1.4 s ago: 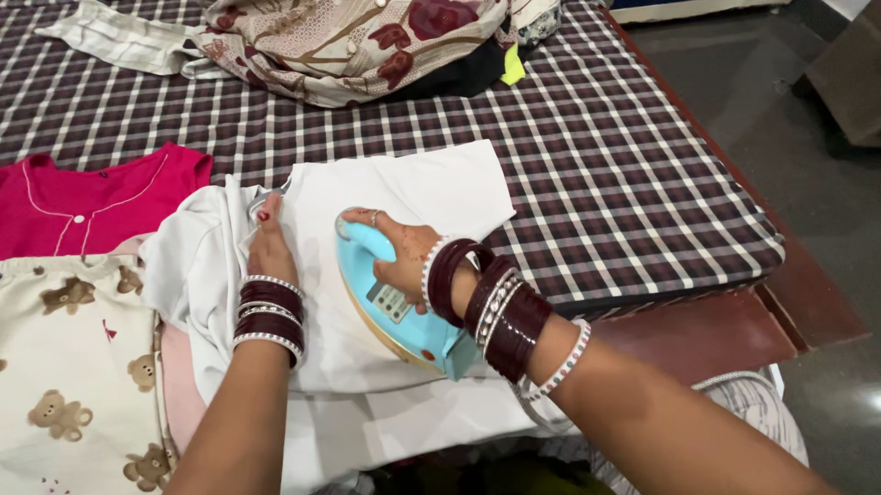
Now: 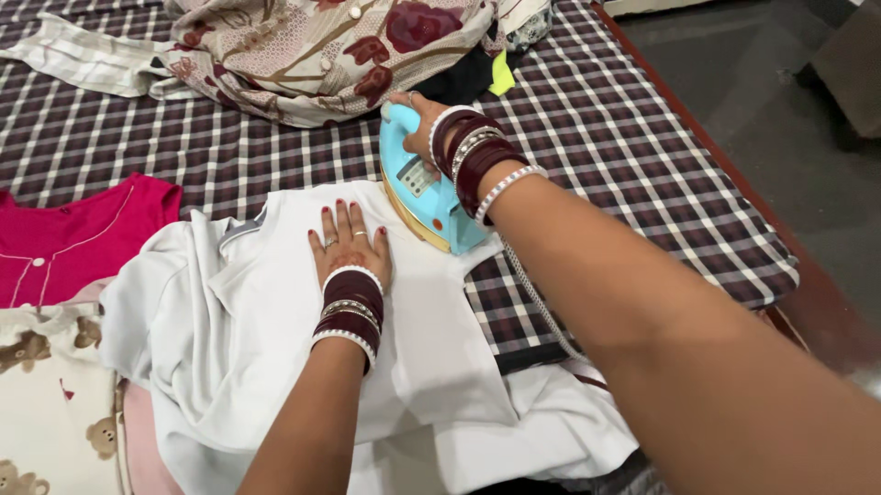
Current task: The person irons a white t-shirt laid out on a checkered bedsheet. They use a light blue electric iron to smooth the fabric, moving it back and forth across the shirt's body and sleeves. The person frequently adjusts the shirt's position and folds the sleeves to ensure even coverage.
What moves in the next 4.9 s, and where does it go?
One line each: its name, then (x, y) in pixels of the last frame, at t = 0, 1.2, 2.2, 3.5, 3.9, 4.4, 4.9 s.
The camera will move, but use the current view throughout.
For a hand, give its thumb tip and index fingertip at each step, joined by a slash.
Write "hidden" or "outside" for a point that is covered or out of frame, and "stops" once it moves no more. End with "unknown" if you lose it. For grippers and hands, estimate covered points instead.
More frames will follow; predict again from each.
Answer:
light blue electric iron: (425, 186) (482, 231) (441, 218) (527, 233) (681, 153) (645, 198) (653, 203)
white t-shirt: (330, 344) (330, 344) (330, 344) (330, 344) (330, 344) (330, 344) (372, 319)
left hand: (380, 230)/(351, 203) (387, 223)/(356, 195) (380, 228)/(359, 203) (400, 240)/(366, 211) (404, 241)/(370, 212) (405, 240)/(372, 212) (377, 258)/(374, 236)
right hand: (407, 148)/(393, 96) (477, 198)/(443, 143) (431, 187)/(400, 133) (526, 197)/(502, 136) (631, 168)/(573, 129) (570, 262)/(541, 192) (444, 250)/(444, 236)

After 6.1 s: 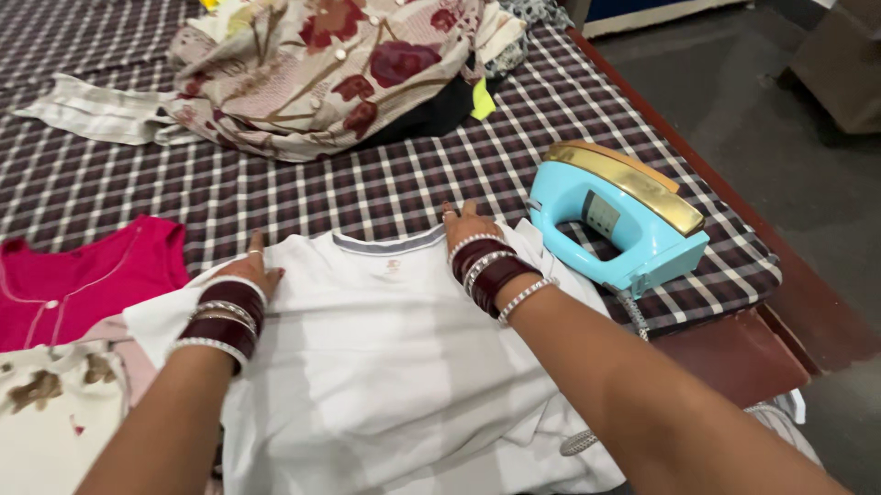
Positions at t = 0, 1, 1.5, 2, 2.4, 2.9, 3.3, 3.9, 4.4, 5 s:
white t-shirt: (385, 357) (399, 346) (399, 348) (389, 341) (388, 341) (385, 339) (391, 336) (382, 363) stops
left hand: (281, 270)/(256, 233) (271, 284)/(225, 264) (229, 305)/(176, 313) (164, 279)/(156, 283) (183, 286)/(172, 279) (187, 275)/(171, 245) (184, 282)/(167, 251) (263, 320)/(221, 329) (281, 333)/(252, 293) (391, 308)/(352, 267)
right hand: (465, 245)/(450, 205) (428, 293)/(431, 251) (341, 352)/(339, 298) (312, 322)/(315, 273) (308, 319)/(310, 270) (307, 321)/(310, 271) (310, 319)/(312, 269) (343, 327)/(345, 280) (357, 364)/(362, 307) (515, 256)/(509, 243)

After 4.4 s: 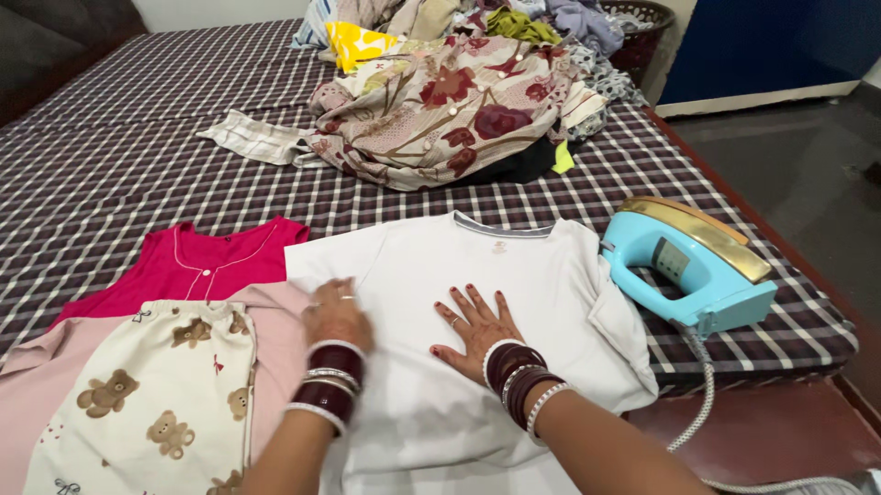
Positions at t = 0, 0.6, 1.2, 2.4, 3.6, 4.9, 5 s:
light blue electric iron: (684, 264) (684, 264) (668, 251) (470, 256) (431, 265) (369, 246) (358, 264)
white t-shirt: (461, 351) (461, 351) (461, 351) (461, 351) (461, 351) (450, 334) (451, 334)
left hand: (366, 317)/(348, 280) (462, 311)/(431, 272) (465, 309)/(430, 269) (400, 286)/(379, 263) (375, 285)/(360, 267) (293, 278)/(287, 248) (289, 276)/(283, 247)
right hand: (433, 349)/(440, 304) (579, 280)/(574, 268) (640, 232)/(669, 218) (452, 217)/(455, 188) (410, 232)/(411, 196) (351, 214)/(360, 179) (340, 232)/(349, 194)

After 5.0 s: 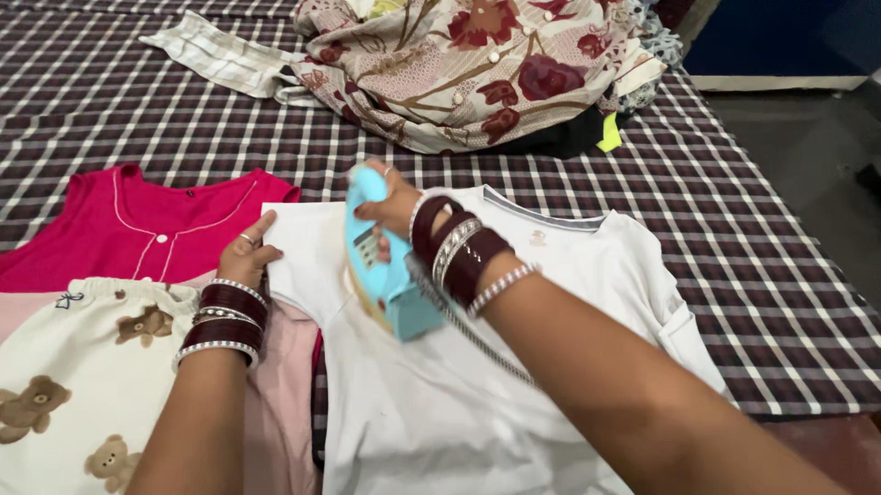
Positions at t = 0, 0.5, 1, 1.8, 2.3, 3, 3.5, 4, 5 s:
light blue electric iron: (384, 258) (348, 243) (346, 271) (312, 285) (374, 296) (428, 310) (479, 296) (515, 307) (574, 315)
white t-shirt: (489, 351) (489, 342) (499, 373) stops
left hand: (281, 252)/(274, 215) (276, 257)/(273, 222) (155, 235)/(212, 215) (121, 288)/(184, 250) (178, 263)/(227, 248) (346, 240)/(341, 229) (398, 268)/(388, 255) (412, 279)/(402, 254) (445, 302)/(413, 267)
right hand: (359, 213)/(370, 162) (311, 198)/(318, 155) (313, 237)/(309, 183) (275, 226)/(290, 186) (334, 250)/(328, 201) (408, 253)/(418, 207) (469, 244)/(483, 197) (502, 259)/(504, 213) (572, 272)/(576, 227)

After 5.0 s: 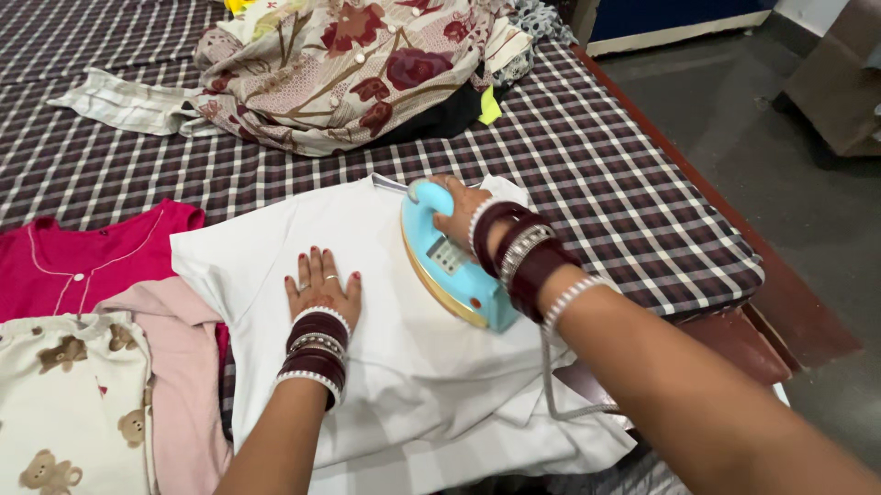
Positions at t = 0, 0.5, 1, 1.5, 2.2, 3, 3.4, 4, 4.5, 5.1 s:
light blue electric iron: (452, 258) (452, 257) (316, 331) (313, 303) (332, 332) (386, 286) (405, 297) (416, 283) (421, 273) (435, 267)
left hand: (354, 274)/(323, 249) (344, 322)/(308, 286) (224, 275)/(239, 276) (308, 251)/(297, 267) (339, 287)/(324, 293) (389, 253)/(384, 258) (407, 267)/(404, 267) (424, 251)/(417, 254) (429, 239)/(418, 242) (436, 200)/(427, 225)
right hand: (438, 221)/(441, 182) (438, 238)/(419, 180) (286, 305)/(295, 237) (419, 245)/(432, 209) (501, 251)/(504, 224) (514, 242)/(512, 215) (541, 229)/(555, 208) (574, 234)/(576, 205) (583, 235)/(582, 209) (572, 234)/(569, 204)

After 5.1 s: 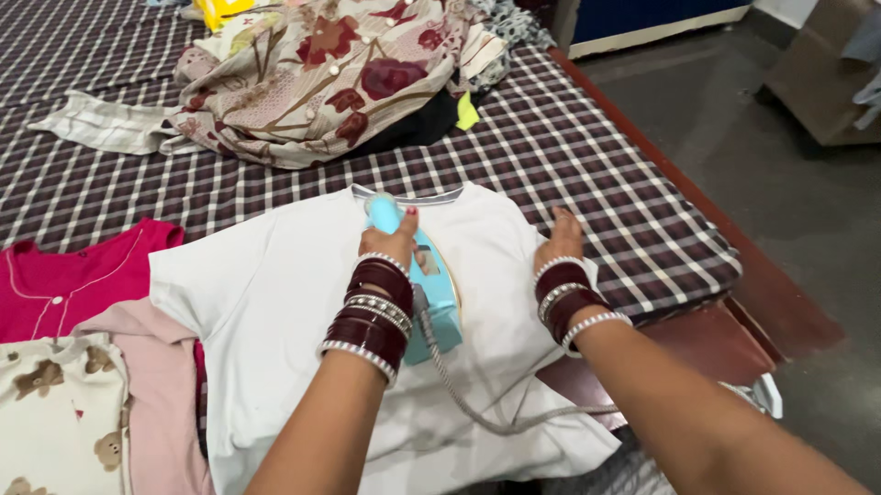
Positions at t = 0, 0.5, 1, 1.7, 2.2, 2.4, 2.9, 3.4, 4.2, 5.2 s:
light blue electric iron: (417, 279) (404, 286) (432, 283) (469, 278) (452, 222) (458, 252) (358, 268) (332, 274) (311, 260) (295, 371)
left hand: (416, 211)/(408, 237) (334, 267)/(334, 271) (358, 276)/(332, 250) (378, 264)/(348, 238) (398, 272)/(382, 243) (351, 278)/(324, 247) (296, 288)/(273, 264) (261, 277)/(249, 260) (231, 283)/(222, 267) (199, 276)/(222, 259)
right hand: (560, 239)/(555, 208) (366, 236)/(392, 177) (432, 250)/(413, 197) (469, 245)/(463, 186) (451, 191)/(445, 144) (452, 228)/(431, 171) (344, 244)/(315, 196) (315, 248)/(298, 194) (289, 237)/(267, 186) (270, 351)/(262, 284)

